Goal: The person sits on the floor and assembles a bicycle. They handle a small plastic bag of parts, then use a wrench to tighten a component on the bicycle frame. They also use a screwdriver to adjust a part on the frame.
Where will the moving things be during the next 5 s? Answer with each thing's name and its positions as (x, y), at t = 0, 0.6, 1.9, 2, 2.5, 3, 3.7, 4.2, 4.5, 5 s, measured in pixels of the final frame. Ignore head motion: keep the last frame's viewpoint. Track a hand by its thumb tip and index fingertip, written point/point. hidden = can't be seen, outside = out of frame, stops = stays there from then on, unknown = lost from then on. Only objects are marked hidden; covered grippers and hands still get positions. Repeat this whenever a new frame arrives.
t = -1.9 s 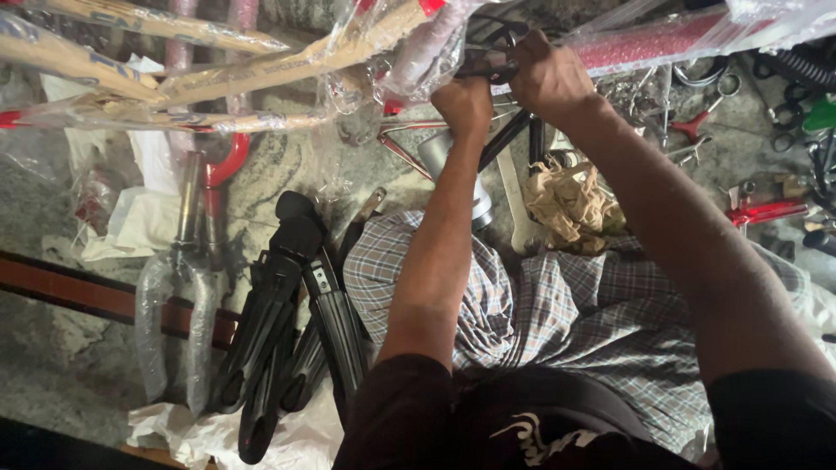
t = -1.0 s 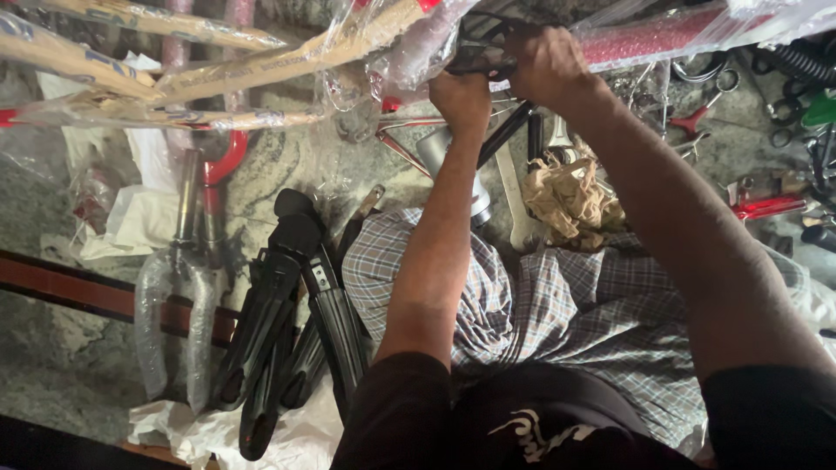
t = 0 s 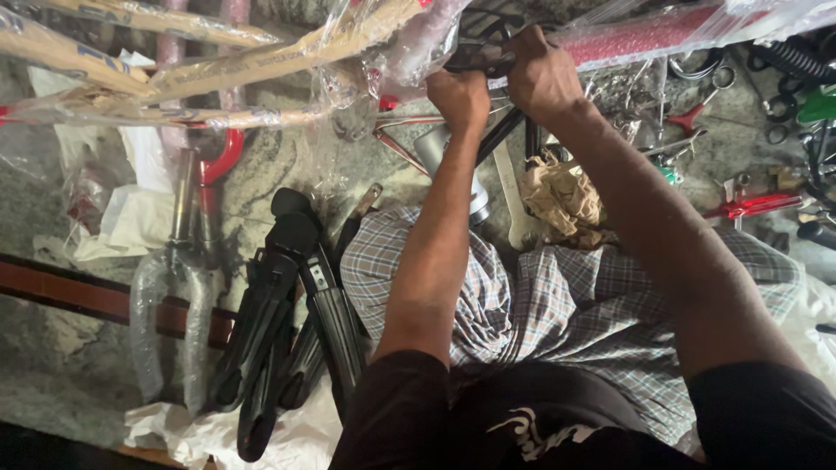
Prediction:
black bottle cage: (481, 44) (481, 49) (481, 49) (481, 49) (484, 49) (481, 55) (482, 52) (487, 55) (492, 58) (500, 50)
red Y-shaped hex wrench: (684, 120) (684, 120) (684, 120) (684, 120) (684, 120) (684, 120) (684, 120) (684, 120) (694, 120) (715, 120)
left hand: (473, 64)/(471, 60) (470, 63)/(469, 66) (475, 57)/(476, 53) (475, 58)/(470, 54) (479, 61)/(471, 56) (474, 67)/(469, 68) (482, 59)/(449, 58) (481, 82)/(437, 55) (493, 109)/(436, 70) (515, 79)/(509, 50)
right hand: (513, 63)/(505, 48) (507, 55)/(505, 50) (507, 64)/(505, 47) (504, 71)/(503, 50) (504, 69)/(497, 52) (518, 77)/(500, 60) (588, 106)/(596, 113) (736, 155)/(738, 148) (694, 128)/(706, 116) (725, 125)/(739, 120)

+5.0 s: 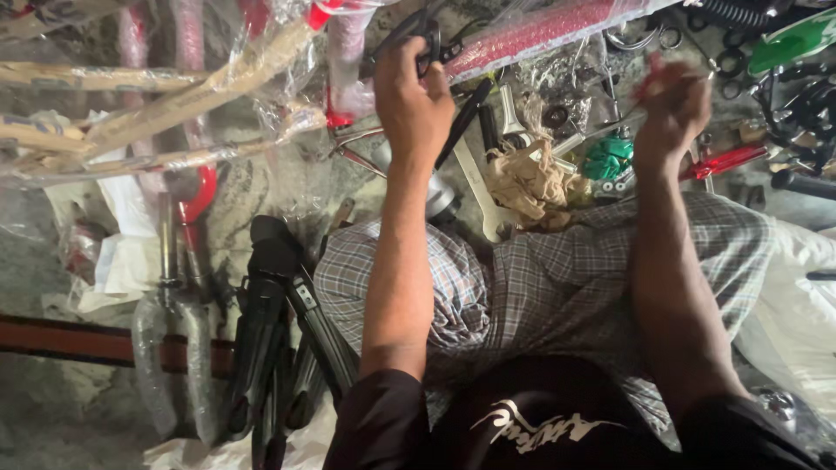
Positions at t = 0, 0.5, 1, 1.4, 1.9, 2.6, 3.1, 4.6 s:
red Y-shaped hex wrench: (657, 78) (554, 122) (541, 111) (493, 44) (458, 29) (443, 21) (450, 13) (440, 13)
left hand: (438, 65)/(424, 38) (518, 104)/(522, 96) (509, 101)/(517, 93) (415, 43)/(412, 38) (421, 62)/(412, 50) (425, 67)/(419, 56) (424, 66)/(418, 57) (436, 69)/(426, 51)
right hand: (655, 80)/(665, 73) (574, 125)/(566, 108) (547, 135)/(546, 123) (500, 51)/(499, 34) (457, 30)/(446, 12) (450, 24)/(442, 28) (468, 11)/(449, 14) (435, 27)/(431, 25)

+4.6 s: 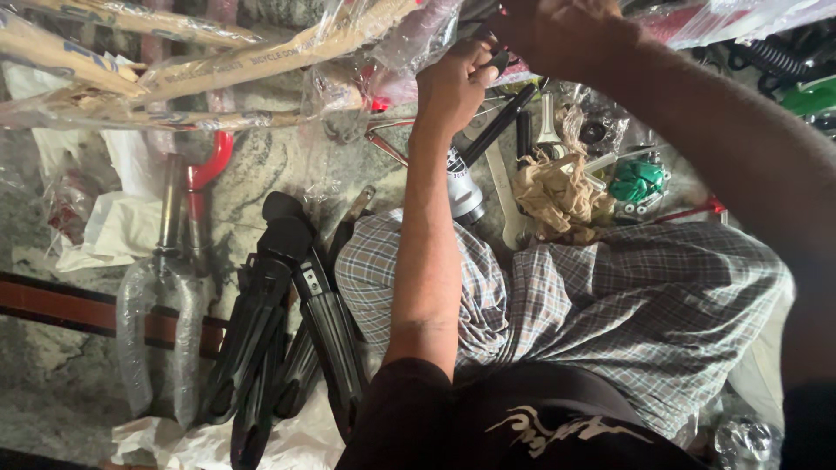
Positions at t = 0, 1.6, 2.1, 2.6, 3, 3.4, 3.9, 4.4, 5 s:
red Y-shaped hex wrench: (504, 16) hidden (529, 33) (523, 40) (550, 65) hidden hidden hidden hidden
left hand: (495, 72)/(487, 53) (499, 59)/(480, 25) (493, 62)/(485, 18) (488, 66)/(481, 33) (490, 58)/(492, 30) (490, 47)/(479, 30) (487, 61)/(487, 25) (486, 58)/(479, 27) (488, 67)/(480, 66)

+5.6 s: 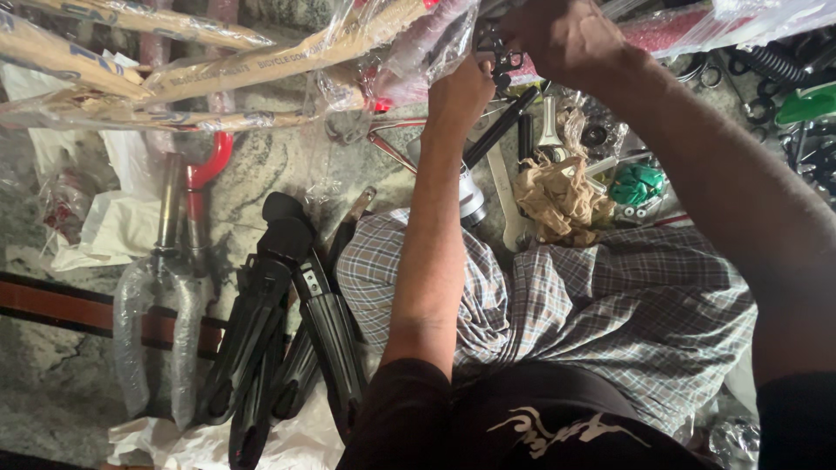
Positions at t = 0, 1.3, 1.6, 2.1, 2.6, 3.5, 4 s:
left hand: (488, 62)/(486, 60) (491, 63)/(483, 51) (491, 59)/(481, 25) (489, 60)/(477, 38) (491, 63)/(489, 51) (489, 54)/(484, 20) (492, 53)/(484, 21)
right hand: (535, 18)/(537, 1) (518, 39)/(537, 25) (519, 45)/(526, 44) (510, 53)/(516, 46) (518, 53)/(511, 38) (520, 52)/(509, 41) (526, 47)/(515, 42)

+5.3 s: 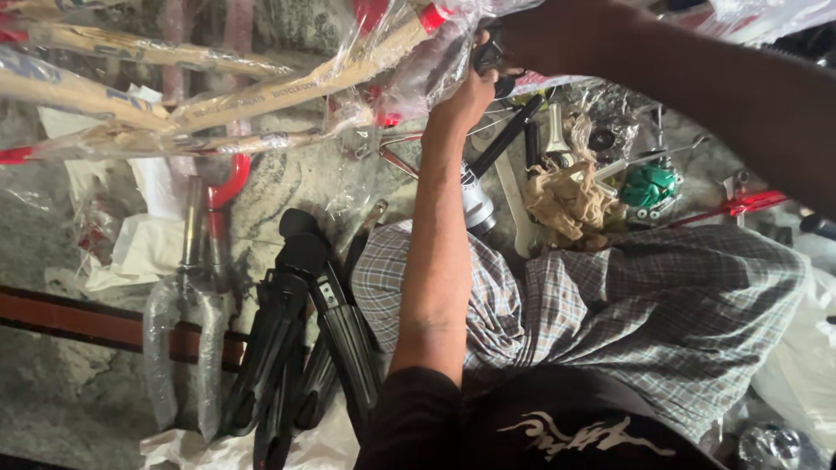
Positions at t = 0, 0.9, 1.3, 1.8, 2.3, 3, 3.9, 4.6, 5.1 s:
left hand: (496, 71)/(480, 33) (495, 78)/(485, 44) (496, 81)/(486, 43) (495, 77)/(483, 42) (489, 76)/(475, 36) (494, 72)/(476, 38) (492, 74)/(480, 38) (492, 70)/(480, 61) (492, 78)/(473, 56)
right hand: (518, 62)/(514, 52) (511, 68)/(503, 47) (509, 64)/(499, 52) (502, 73)/(501, 68) (506, 67)/(495, 56) (506, 58)/(500, 54) (525, 67)/(505, 49) (492, 44)/(502, 36) (502, 57)/(495, 43)

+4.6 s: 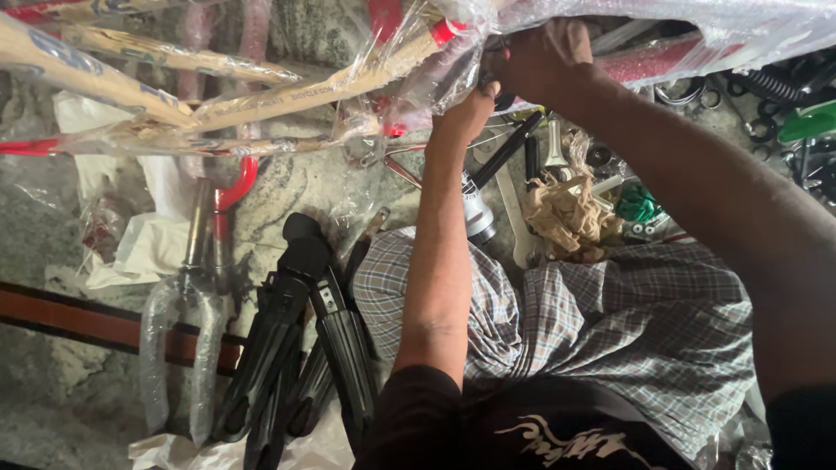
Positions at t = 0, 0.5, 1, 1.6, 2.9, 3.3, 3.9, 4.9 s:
black bottle cage: (495, 73) (490, 79) (493, 83) (495, 78) (488, 90) (493, 110) (473, 86) (486, 84)
left hand: (497, 85)/(485, 76) (496, 92)/(479, 71) (497, 86)/(484, 59) (494, 77)/(487, 58) (454, 107)/(446, 121) (480, 135)/(471, 145) (452, 118)/(439, 113) (437, 112)/(435, 109)
right hand: (497, 61)/(507, 53) (507, 73)/(500, 59) (520, 89)/(499, 71) (506, 73)/(522, 63) (513, 107)/(507, 69) (512, 97)/(510, 73) (515, 93)/(516, 87) (529, 90)/(535, 97)

